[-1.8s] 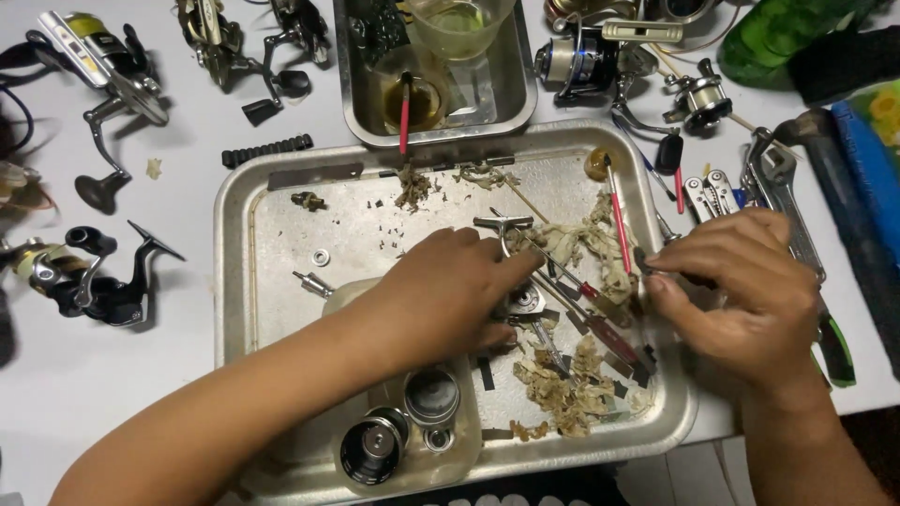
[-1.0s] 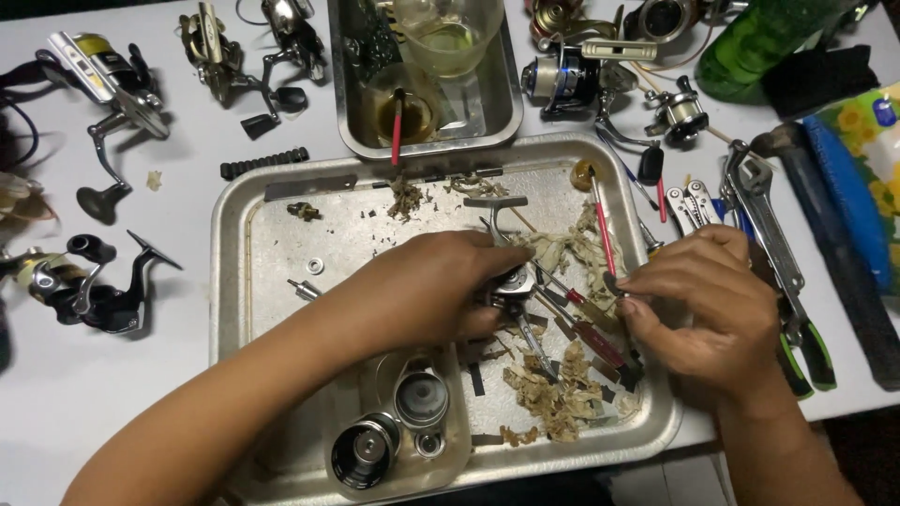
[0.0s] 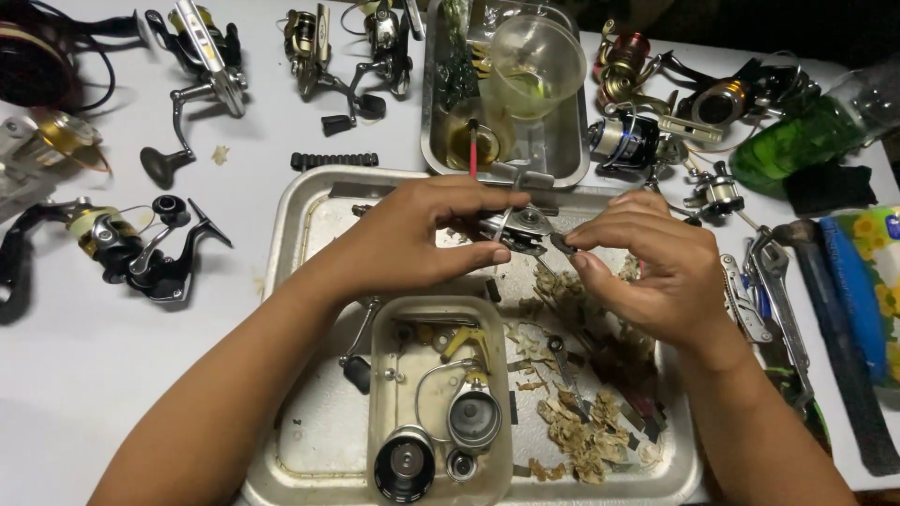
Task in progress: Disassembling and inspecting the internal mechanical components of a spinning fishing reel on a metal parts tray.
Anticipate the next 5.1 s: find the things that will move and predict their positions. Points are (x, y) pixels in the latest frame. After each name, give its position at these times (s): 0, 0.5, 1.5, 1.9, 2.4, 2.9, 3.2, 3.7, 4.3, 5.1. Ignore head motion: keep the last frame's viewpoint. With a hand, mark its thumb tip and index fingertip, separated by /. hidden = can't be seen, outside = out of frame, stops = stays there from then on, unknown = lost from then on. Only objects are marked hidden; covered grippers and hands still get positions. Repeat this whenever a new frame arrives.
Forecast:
left hand: (509, 257)/(533, 196) (512, 257)/(535, 199) (515, 260)/(537, 205) (517, 261)/(536, 202) (521, 262)/(535, 203) (520, 262)/(537, 204) (524, 264)/(538, 204) (523, 261)/(537, 203) (523, 259)/(541, 205) (527, 265)/(544, 212)
right hand: (573, 260)/(571, 249) (556, 254)/(558, 243) (558, 260)/(562, 254) (554, 257)/(562, 254) (556, 257)/(562, 253) (557, 255)/(565, 253) (563, 256)/(568, 256) (560, 261)/(567, 259) (550, 270)/(569, 251) (554, 269)/(561, 258)

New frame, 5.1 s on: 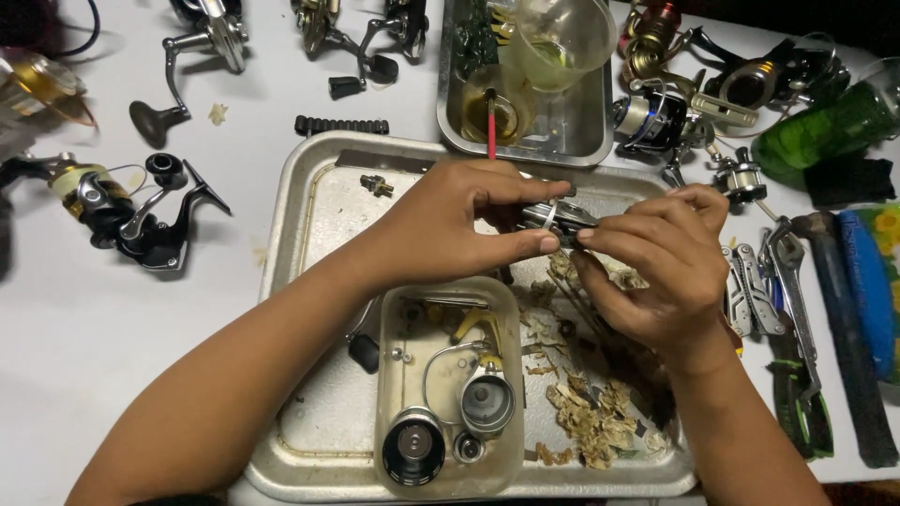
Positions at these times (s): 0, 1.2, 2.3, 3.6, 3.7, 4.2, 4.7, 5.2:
silver spinning reel body: (560, 218) (568, 215) (567, 215) (568, 221) (568, 220) (568, 220) (569, 217) (542, 173)
left hand: (556, 246)/(574, 189) (552, 244)/(574, 180) (555, 245)/(574, 181) (557, 251)/(576, 186) (557, 247)/(575, 186) (559, 248)/(576, 185) (555, 247)/(574, 182) (517, 206)/(541, 141)
right hand: (577, 251)/(587, 239) (589, 252)/(607, 238) (597, 241)/(638, 191) (592, 247)/(644, 162) (601, 244)/(643, 161) (605, 241)/(651, 153) (622, 231)/(664, 149) (607, 210)/(597, 196)

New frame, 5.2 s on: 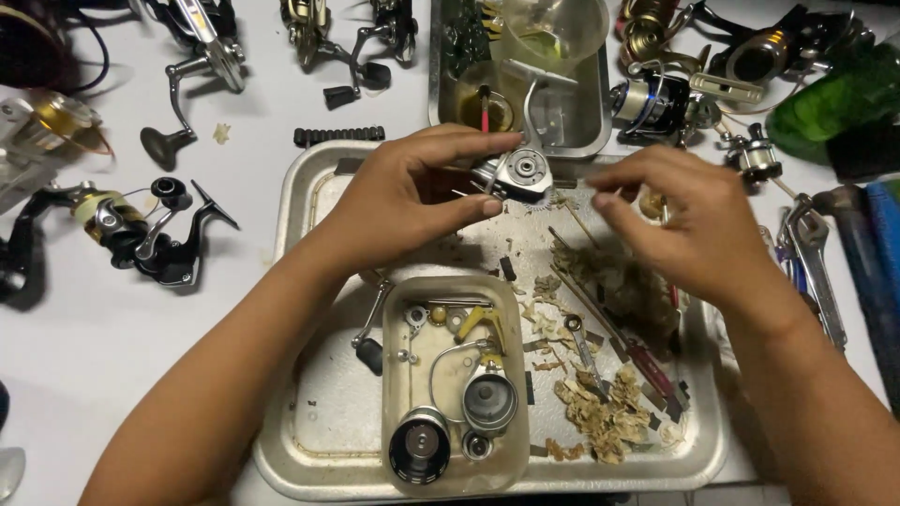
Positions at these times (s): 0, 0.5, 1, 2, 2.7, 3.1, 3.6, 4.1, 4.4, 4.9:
silver spinning reel body: (522, 171) (465, 165) (465, 182) (468, 180) (463, 174) (484, 196) (487, 197) (465, 180) (448, 165) (440, 159)
small dark grey gear: (540, 201) (481, 192) (483, 203) (486, 195) (484, 188) (502, 212) (493, 205) (483, 197) (469, 184) (460, 175)
left hand: (500, 206)/(519, 140) (445, 202)/(459, 148) (452, 218)/(465, 169) (461, 206)/(467, 151) (456, 204)/(455, 148) (475, 229)/(478, 178) (476, 231)/(480, 184) (459, 211)/(461, 175) (444, 200)/(437, 158) (438, 194)/(428, 149)
right hand: (599, 203)/(589, 188) (519, 263)/(519, 252) (553, 228)/(552, 227) (545, 194)/(548, 171) (557, 204)/(543, 199) (517, 225)/(515, 182) (508, 230)/(518, 198) (523, 244)/(524, 243) (536, 260)/(521, 258) (538, 258)/(513, 252)

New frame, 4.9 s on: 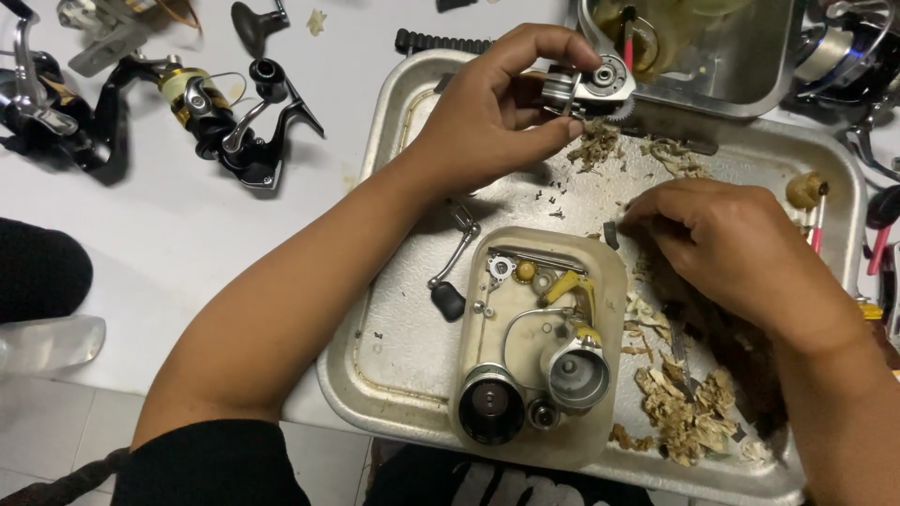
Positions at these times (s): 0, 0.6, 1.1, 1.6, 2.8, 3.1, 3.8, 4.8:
silver spinning reel body: (599, 83) (581, 60) (572, 55) (570, 51) (592, 72) (599, 94) (593, 99) (598, 107)
small dark grey gear: (620, 108) (603, 87) (595, 81) (594, 78) hidden hidden hidden hidden
small silver toothed part: (501, 267) (501, 267) hidden hidden (681, 150) (665, 111) (627, 119) (628, 125)
left hand: (579, 129)/(590, 68) (564, 106)/(574, 47) (553, 102)/(562, 40) (559, 99)/(561, 35) (572, 110)/(584, 59) (568, 130)/(575, 79) (583, 134)/(572, 83) (583, 143)/(574, 89)
right hand: (658, 229)/(628, 216) (580, 274)/(583, 258) (522, 276)/(523, 274) (529, 270)/(520, 259) (712, 150)/(696, 135) (699, 118)/(687, 85) (662, 121)/(639, 111) (666, 119)/(642, 112)

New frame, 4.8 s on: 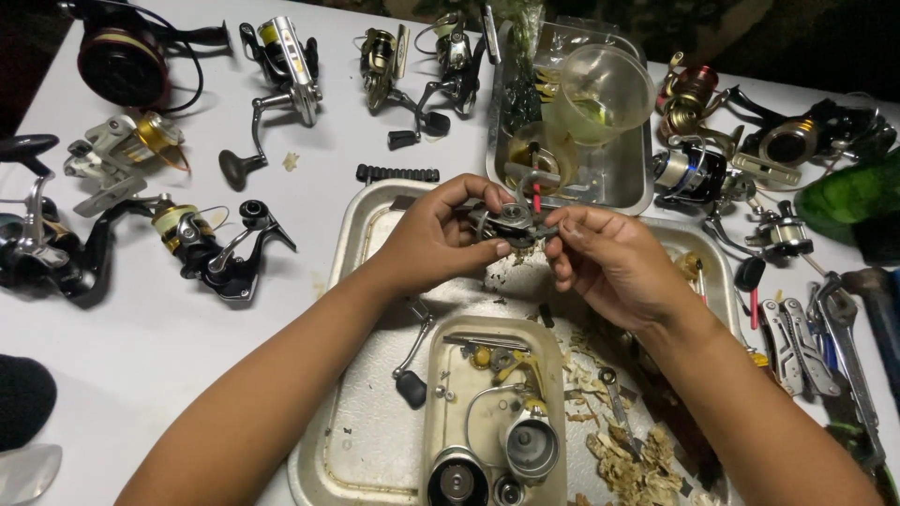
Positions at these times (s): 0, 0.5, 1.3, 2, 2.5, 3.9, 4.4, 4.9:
silver spinning reel body: (513, 222) (513, 225) (513, 225) (519, 230) (524, 237) (529, 247) stops
small silver toothed part: (541, 231) (536, 241) (533, 244) (538, 248) (541, 255) (553, 269) (549, 279) (544, 276)
left hand: (507, 249)/(495, 210) (511, 254)/(499, 217) (511, 252)/(498, 218) (522, 262)/(504, 236) (524, 268)/(506, 244) (535, 291)/(535, 209) (533, 300)/(551, 204) (536, 292)/(555, 199)
right hand: (566, 226)/(550, 221) (558, 230)/(542, 225) (555, 235)/(542, 229) (545, 261)/(546, 227) (543, 276)/(547, 239) (555, 277)/(558, 252) (549, 291)/(559, 273) (550, 287)/(561, 266)

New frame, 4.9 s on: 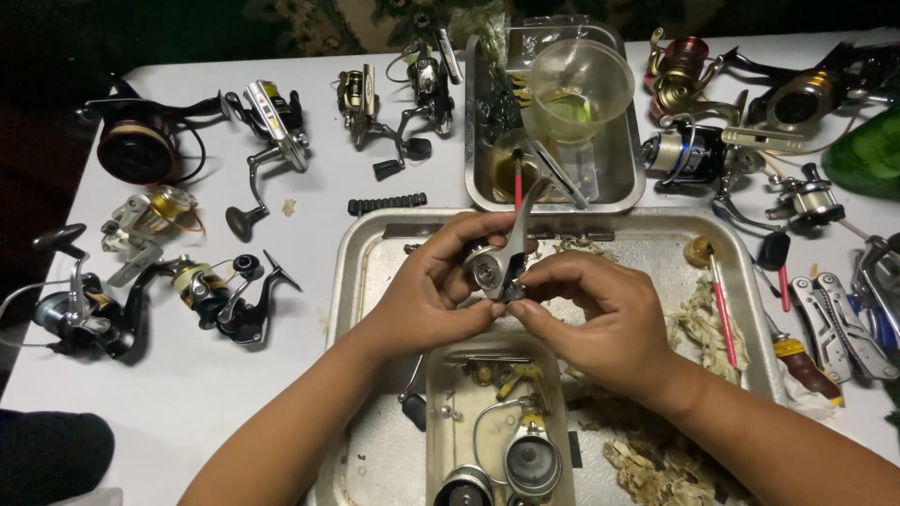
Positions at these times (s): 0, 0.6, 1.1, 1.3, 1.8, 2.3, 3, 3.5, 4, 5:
silver spinning reel body: (496, 270) (495, 265) (497, 260) (493, 250) (446, 213) (442, 212) (468, 231) (471, 236) (473, 240) (480, 233)
small silver toothed part: (512, 292) (516, 281) (523, 273) (532, 263) hidden hidden hidden hidden hidden hidden
tiny screw: hidden hidden hidden hidden hidden hidden hidden (533, 249) (515, 240) (522, 242)
left hand: (506, 310)/(513, 214) (503, 300)/(510, 236) (495, 295)/(513, 234) (492, 281)/(505, 218) (463, 247)/(454, 186) (456, 241)/(449, 185) (484, 268)/(481, 210) (486, 268)/(488, 213) (491, 272)/(490, 221) (481, 258)/(488, 209)
right hand: (519, 303)/(527, 281) (526, 284)/(525, 264) (532, 273)/(526, 269) (552, 255)/(545, 249) (517, 271)/(510, 264) (551, 276)/(546, 268) (558, 328)/(566, 319) (538, 259)/(538, 241) (520, 249)/(520, 230) (532, 247)/(534, 238)

